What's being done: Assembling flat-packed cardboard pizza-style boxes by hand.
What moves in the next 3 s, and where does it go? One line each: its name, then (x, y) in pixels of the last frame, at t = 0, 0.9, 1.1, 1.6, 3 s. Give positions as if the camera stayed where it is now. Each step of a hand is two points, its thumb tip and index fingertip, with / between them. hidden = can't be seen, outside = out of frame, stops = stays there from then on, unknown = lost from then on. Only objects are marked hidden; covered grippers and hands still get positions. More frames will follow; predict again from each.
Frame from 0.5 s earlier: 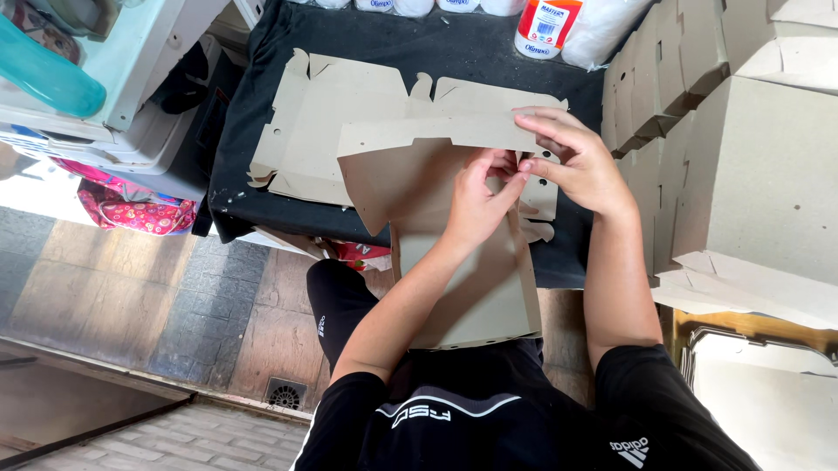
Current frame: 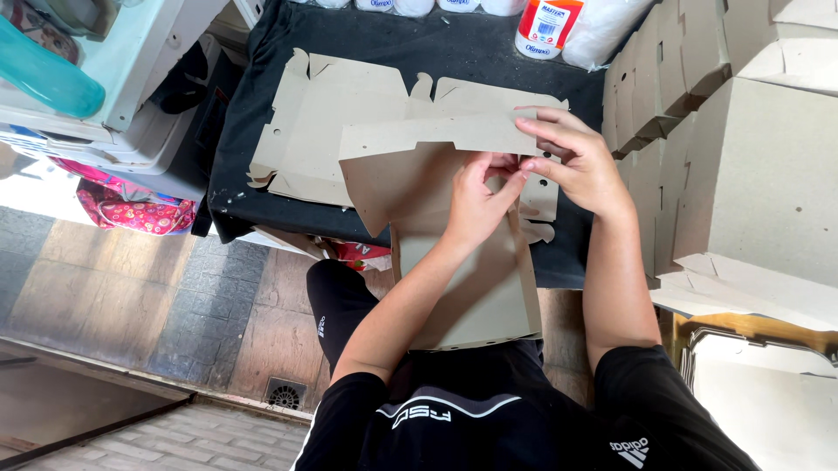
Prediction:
partly folded brown cardboard box: (445, 229) (448, 225) (444, 214) (438, 213) (455, 224)
left hand: (523, 172)/(512, 155) (514, 200)/(503, 195) (506, 191)/(499, 191) (489, 183)/(490, 180) (521, 230)/(515, 215)
right hand: (520, 164)/(519, 119) (525, 158)/(544, 94) (534, 160)/(543, 109) (546, 195)/(535, 175) (510, 239)/(508, 221)

